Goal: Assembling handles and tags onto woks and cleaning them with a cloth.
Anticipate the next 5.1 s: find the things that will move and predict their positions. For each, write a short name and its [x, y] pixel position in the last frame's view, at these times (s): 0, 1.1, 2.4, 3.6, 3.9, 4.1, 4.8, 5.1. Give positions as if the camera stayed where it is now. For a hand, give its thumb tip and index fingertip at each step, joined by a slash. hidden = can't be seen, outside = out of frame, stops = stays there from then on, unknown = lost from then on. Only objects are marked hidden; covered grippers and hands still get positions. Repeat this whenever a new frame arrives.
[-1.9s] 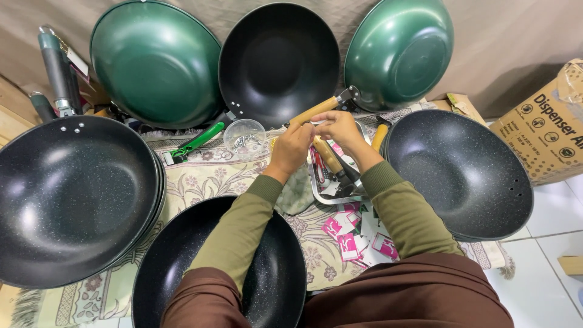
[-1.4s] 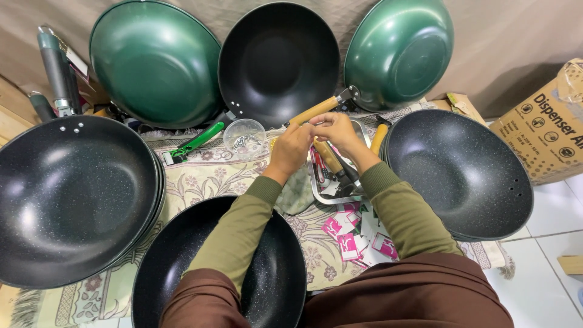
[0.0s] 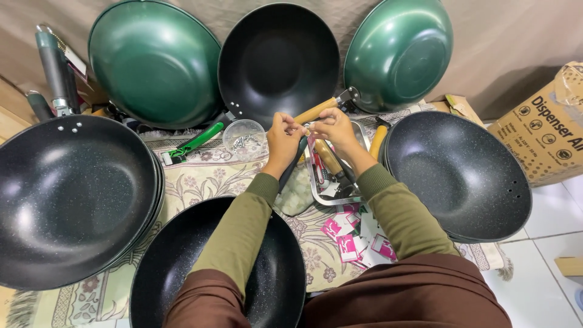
black speckled wok with grey-green handle: [218, 269] [225, 269] [230, 268] stops
pale green cleaning cloth: [295, 193] [295, 191] [286, 150] [287, 155] [282, 163] [288, 143] [288, 159] [297, 137]
paper tag with gold chain: [309, 130] [294, 137] stops
left hand: [305, 131]/[292, 123] [286, 179]/[274, 184] [289, 181]/[279, 182] stops
right hand: [311, 127]/[321, 115] [300, 194]/[293, 182] [277, 155]/[282, 152] [282, 151]/[288, 151] [274, 161]/[283, 160] [290, 135]/[296, 137] [281, 156]/[287, 154] [295, 133]/[297, 127]

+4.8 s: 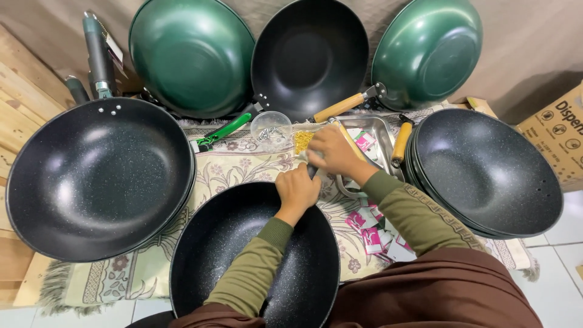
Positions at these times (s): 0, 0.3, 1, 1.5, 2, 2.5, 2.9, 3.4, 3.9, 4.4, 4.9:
black speckled wok with grey-green handle: [255, 258] [256, 258] [275, 228] [281, 233] [276, 231] [280, 227] stops
pale green cleaning cloth: [315, 155] [324, 134] [357, 113] [308, 154] [316, 152] [290, 185] [282, 225] [283, 209] [292, 203] [271, 178] [244, 234]
left hand: [313, 178]/[305, 177] [314, 177]/[306, 177] [311, 183]/[301, 146] [257, 178]/[266, 151] [245, 180]/[239, 167] [253, 175]/[245, 161] [264, 173]/[267, 151] [292, 207]/[286, 193] [292, 211]/[298, 205] [279, 178]/[282, 179] [251, 229]/[249, 219]
right hand: [306, 153]/[311, 151] [320, 131]/[322, 125] [351, 108]/[356, 107] [307, 154]/[304, 151] [312, 148]/[316, 148] [292, 196]/[278, 165] [298, 225]/[264, 206] [294, 207]/[284, 186] [306, 162]/[313, 158] [305, 160]/[317, 163] [306, 161]/[319, 164]

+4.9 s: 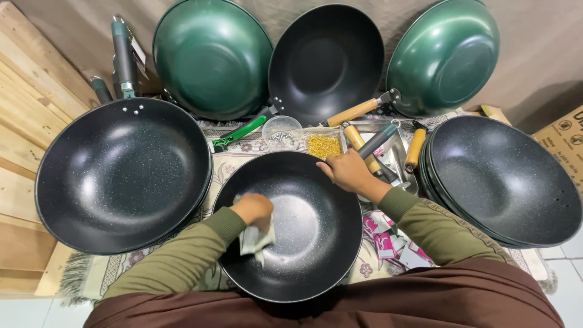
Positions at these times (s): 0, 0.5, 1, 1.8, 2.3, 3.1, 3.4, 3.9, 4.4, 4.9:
pale green cleaning cloth: [255, 235] [306, 247] [282, 188] [250, 180] [259, 226] stops
left hand: [262, 231]/[260, 221] [314, 236]/[316, 227] [285, 183]/[281, 174] [262, 186]/[264, 180] [252, 229]/[270, 203] [258, 229]/[264, 213] [258, 229]/[266, 209] [258, 227]/[268, 207] [259, 227]/[270, 207] [259, 226]/[269, 202]

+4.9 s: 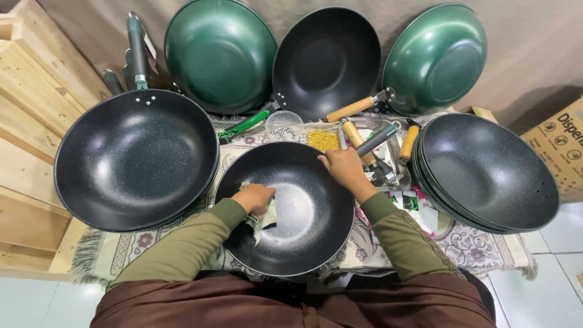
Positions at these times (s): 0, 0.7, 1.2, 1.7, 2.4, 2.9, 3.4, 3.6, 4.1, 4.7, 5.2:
pale green cleaning cloth: [263, 216] [264, 216] [264, 216] [266, 195] [276, 191] [297, 248] [277, 167] [258, 204] [316, 249] [271, 172] [255, 240]
left hand: [261, 217]/[271, 194] [261, 215]/[271, 194] [263, 210]/[269, 198] [260, 195]/[267, 184] [255, 174]/[259, 163] [245, 180]/[249, 153] [241, 171]/[248, 155] [243, 173]/[250, 155] stops
right hand: [321, 157]/[329, 160] [320, 157]/[329, 161] [320, 157]/[329, 162] [325, 154]/[333, 157] [283, 212]/[271, 188] [312, 254]/[288, 245] [291, 166]/[281, 161] [256, 195]/[252, 188] [322, 246]/[302, 243] [279, 169]/[272, 166] [261, 242]/[253, 233]

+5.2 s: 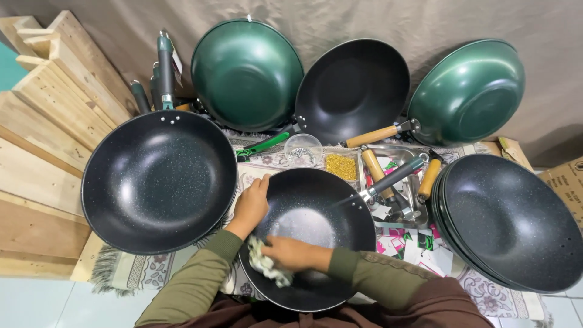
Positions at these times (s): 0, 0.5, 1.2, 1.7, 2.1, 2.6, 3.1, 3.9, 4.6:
pale green cleaning cloth: [268, 262] [334, 228] [258, 233] [308, 280] [326, 227] [273, 234] [321, 277] [284, 206] [333, 242]
left hand: [257, 197]/[267, 175] [258, 195]/[266, 175] [258, 195]/[268, 175] [259, 199]/[267, 174] [272, 202]/[269, 174] [262, 200]/[270, 173] [258, 200]/[269, 172] [276, 193]/[284, 175] [274, 201]/[280, 192]
right hand: [273, 265]/[266, 255] [346, 223]/[338, 218] [261, 239]/[257, 226] [293, 268]/[305, 278] [333, 219]/[322, 213] [270, 221]/[268, 209] [323, 279]/[307, 269] [261, 252]/[263, 215] [349, 248]/[345, 240]

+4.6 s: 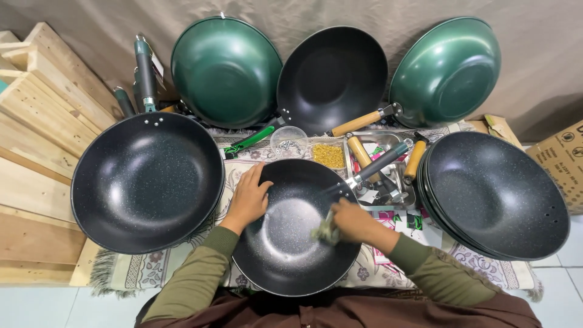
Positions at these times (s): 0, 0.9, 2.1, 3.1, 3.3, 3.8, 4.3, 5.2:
black speckled wok with grey-green handle: [295, 228] [296, 229] [296, 229] [295, 230] [295, 230] [296, 228] [298, 235] [318, 220]
pale green cleaning cloth: [326, 230] [256, 233] [280, 182] [333, 226] [344, 177] [397, 155] [391, 137] [362, 94]
left hand: [265, 194]/[270, 185] [268, 188]/[274, 174] [268, 188]/[273, 172] [268, 188]/[269, 171] [268, 189]/[270, 171] [267, 190]/[270, 170] [274, 200]/[278, 179] [289, 193]/[321, 194]
right hand: [342, 234]/[338, 227] [259, 258]/[256, 236] [289, 185]/[279, 179] [337, 223]/[335, 219] [350, 185]/[350, 175] [376, 151]/[405, 155] [415, 127]/[386, 130] [348, 85]/[355, 90]

